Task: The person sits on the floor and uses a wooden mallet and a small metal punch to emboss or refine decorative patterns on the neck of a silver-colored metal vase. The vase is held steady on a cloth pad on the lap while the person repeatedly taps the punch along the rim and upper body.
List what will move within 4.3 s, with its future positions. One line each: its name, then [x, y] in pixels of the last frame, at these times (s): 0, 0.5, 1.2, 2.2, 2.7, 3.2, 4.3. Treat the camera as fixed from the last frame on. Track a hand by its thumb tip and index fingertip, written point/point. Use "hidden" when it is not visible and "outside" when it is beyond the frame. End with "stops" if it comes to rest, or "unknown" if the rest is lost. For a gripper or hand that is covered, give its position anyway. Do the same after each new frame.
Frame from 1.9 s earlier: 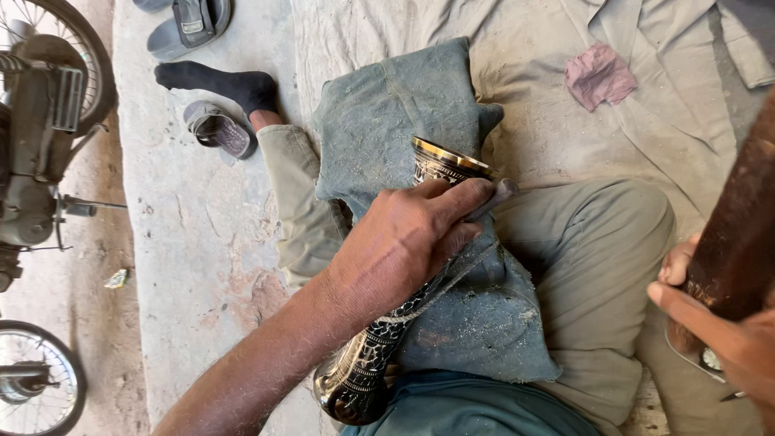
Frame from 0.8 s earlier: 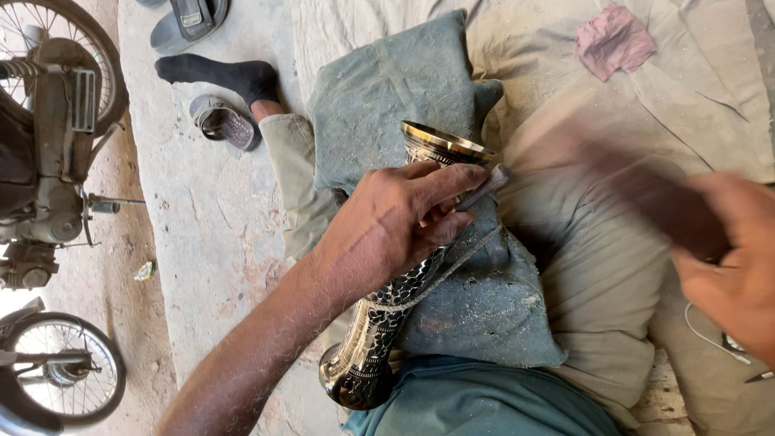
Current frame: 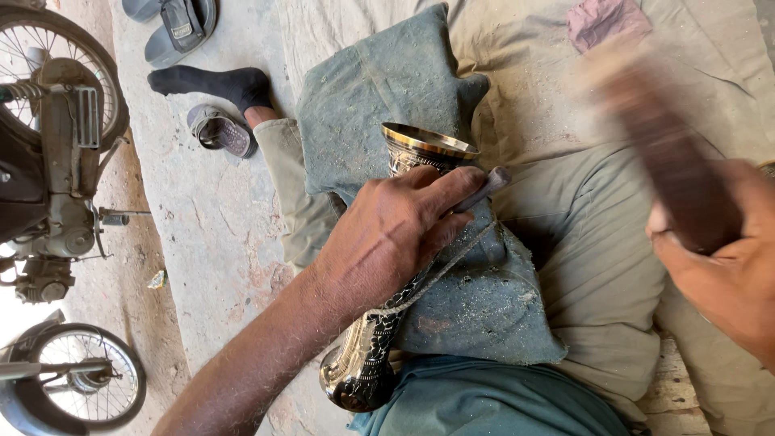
wooden mallet stick: [666, 151] [725, 147] [651, 140] [649, 150] [693, 270] [596, 376] [596, 376]
small metal punch: [480, 194] [485, 195] [457, 173] [474, 179] [333, 238] [349, 293] [448, 386]
engraved metal vase: [391, 276] [391, 276] [391, 276] [391, 276] [391, 276] [411, 264] [542, 178]
white rope loop: [387, 311] [387, 311] [387, 311] [387, 311] [387, 311] [387, 311] [438, 355]
left hand: [471, 219]/[486, 170] [473, 220]/[489, 173] [459, 209]/[461, 151] [458, 216]/[475, 162] [362, 278]/[346, 235] [370, 294]/[366, 288] [472, 358]/[463, 334]
right hand: [662, 230]/[668, 191] [649, 237]/[654, 191] [668, 221]/[682, 199] [665, 203]/[671, 163] [656, 297]/[680, 249] [527, 209]/[544, 156] [682, 125]/[603, 63]

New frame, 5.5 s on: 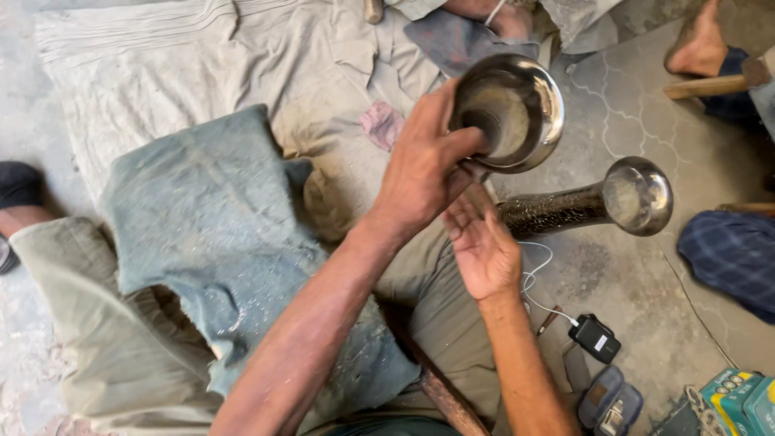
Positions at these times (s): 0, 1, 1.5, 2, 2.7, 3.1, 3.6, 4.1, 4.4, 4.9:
wooden mallet stick: [438, 390] [438, 390] [438, 390] [438, 390] [438, 390] [438, 390] [427, 380] [499, 263] [488, 224] [431, 168]
small metal punch: hidden [382, 274] [348, 421] hidden hidden hidden [181, 384] [261, 254] [310, 253] [306, 250]
engraved metal vase: [487, 136] [436, 148] stops
engraved metal vase: [575, 208] [577, 225] [390, 206] [302, 280] [279, 332] [267, 363] stops
white rope loop: hidden [315, 358] [326, 401] [288, 404] [273, 379] [262, 409] stops
left hand: [470, 172]/[481, 138] [379, 267]/[395, 216] [339, 421]/[338, 388] [308, 398]/[286, 378] [329, 357]/[254, 299] [304, 395]/[247, 326] [193, 376]/[193, 351] [270, 298]/[267, 265] [310, 279]/[310, 231] [308, 279]/[298, 226]
right hand: [493, 211]/[475, 177] [565, 220]/[617, 201] [454, 199]/[393, 137] [344, 328]/[338, 334] [364, 394]/[365, 376] outside [426, 377]/[399, 324] [500, 319]/[477, 263] [466, 293]/[467, 257] [454, 236]/[449, 215]

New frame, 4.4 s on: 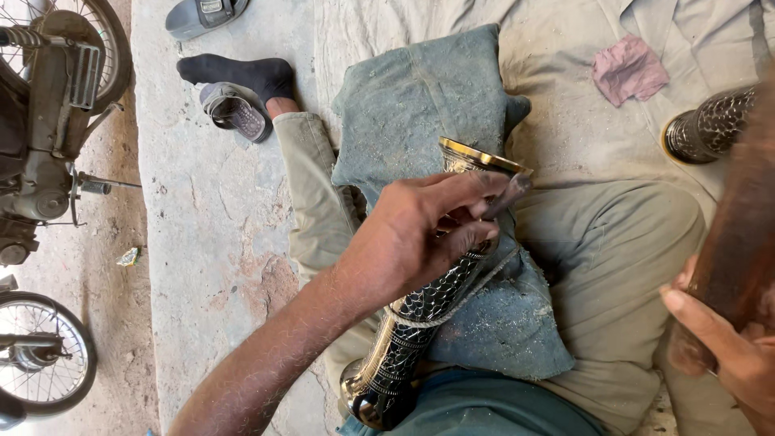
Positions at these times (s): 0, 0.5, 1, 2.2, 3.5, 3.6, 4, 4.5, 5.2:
wooden mallet stick: [736, 236] [680, 139] [622, 182] [712, 154] [631, 137] [619, 168] [620, 188] [711, 95] [641, 104]
small metal punch: [500, 202] [500, 198] [487, 192] [500, 205] [477, 188] [478, 189] [480, 199] [451, 173] [468, 181]
left hand: [491, 228]/[509, 179] [490, 228]/[501, 171] [479, 227]/[486, 172] [489, 241]/[507, 190] [474, 229]/[476, 172] [475, 229]/[480, 172] [475, 233]/[480, 173] [461, 212]/[453, 168] [471, 223]/[473, 163]
right hand: [649, 305]/[672, 265] [668, 234]/[673, 206] [666, 212]/[640, 169] [663, 251]/[659, 203] [664, 197]/[650, 171] [665, 198]/[650, 174] [670, 208]/[659, 185] [671, 192]/[677, 174] [655, 180]/[632, 143]

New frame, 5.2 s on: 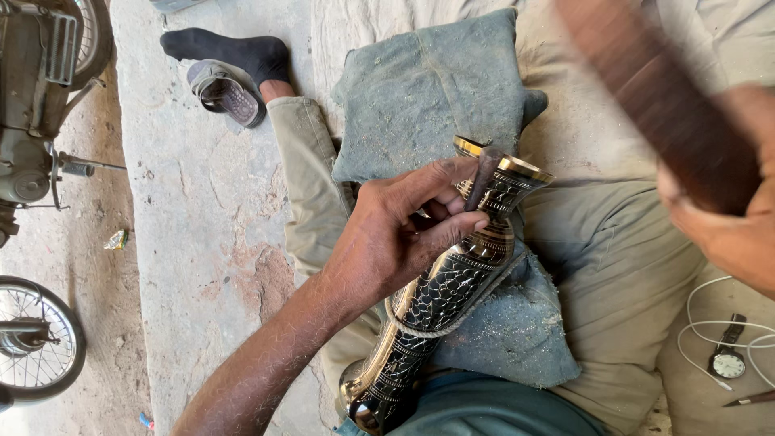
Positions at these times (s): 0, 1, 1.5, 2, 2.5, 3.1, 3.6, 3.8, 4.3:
wooden mallet stick: [664, 103] [759, 257] [679, 86] [664, 118] [694, 118] [685, 89] [679, 73] [688, 91] [717, 114]
small metal punch: [480, 183] [468, 175] [480, 169] [487, 175] [491, 182] [479, 160] [491, 163] [493, 164] [499, 171]
left hand: [481, 228]/[485, 163] [473, 213]/[475, 164] [481, 214]/[482, 154] [481, 223]/[491, 153] [482, 226]/[498, 161] [476, 207]/[484, 147] [486, 212]/[498, 143] [486, 213]/[498, 144] [488, 216]/[506, 145]
right hand: [670, 182]/[649, 143] [704, 207]/[724, 167] [685, 166]/[687, 112] [695, 182]/[703, 128] [698, 185]/[712, 132] [711, 169]/[731, 114] [674, 141]/[679, 76] [683, 150]/[692, 87] [723, 175]/[743, 116]

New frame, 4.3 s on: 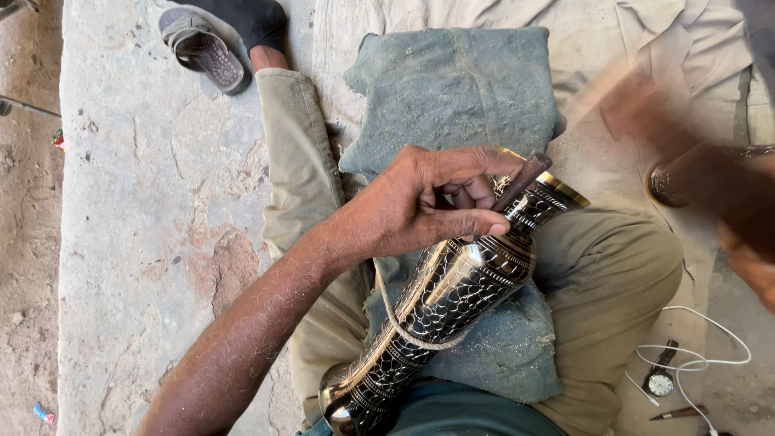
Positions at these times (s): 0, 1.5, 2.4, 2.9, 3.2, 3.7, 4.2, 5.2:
wooden mallet stick: [696, 163] [665, 161] [665, 172] [560, 370] [560, 370] [560, 370] [560, 370] [767, 275]
small metal punch: [517, 187] [509, 174] [501, 179] [333, 285] [321, 293] [338, 382] [288, 311] [510, 185]
engraved metal vase: [443, 303] [443, 303] [443, 303] [443, 303] [435, 277] [418, 263] [415, 285] [425, 301]
left hand: [502, 230]/[526, 162] [499, 222]/[523, 153] [500, 220]/[530, 152] [336, 287]/[331, 264] [330, 300]/[322, 283] [376, 372]/[375, 365] [304, 317]/[293, 303] [514, 220]/[521, 177]
right hand: [686, 218]/[711, 169] [692, 169]/[720, 126] [703, 220]/[741, 182] [586, 309]/[592, 279] [541, 182]/[545, 154] [576, 126]/[565, 101] [576, 174]/[533, 152] [630, 335]/[670, 295]

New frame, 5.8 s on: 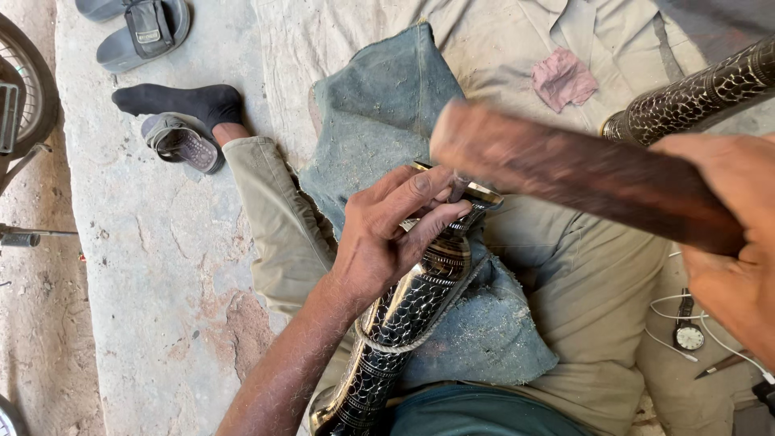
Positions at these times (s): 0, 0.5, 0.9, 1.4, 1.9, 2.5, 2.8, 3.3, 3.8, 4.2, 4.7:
wooden mallet stick: [593, 176] [616, 164] [602, 182] [610, 165] [639, 158] [679, 176] [768, 255] [765, 227] [708, 266] [691, 275] [760, 277]
small metal punch: [457, 190] [464, 183] [462, 190] [469, 185] [473, 190] [478, 196] [459, 171] [503, 198] [504, 206] stops
left hand: [463, 215]/[458, 171] [464, 212]/[459, 169] [465, 213]/[462, 167] [467, 213]/[464, 168] [471, 219]/[475, 174] [466, 221]/[478, 177] [463, 207]/[462, 157] [486, 220]/[514, 175] [486, 225]/[518, 182] stops
right hand: [676, 209]/[666, 163] [681, 208]/[680, 175] [686, 206]/[685, 181] [681, 209]/[685, 190] [690, 225]/[689, 161] [697, 249]/[692, 221] [719, 229]/[721, 234] [667, 325]/[687, 283] [674, 335]/[707, 292] [669, 331]/[699, 291] [663, 335]/[697, 319]

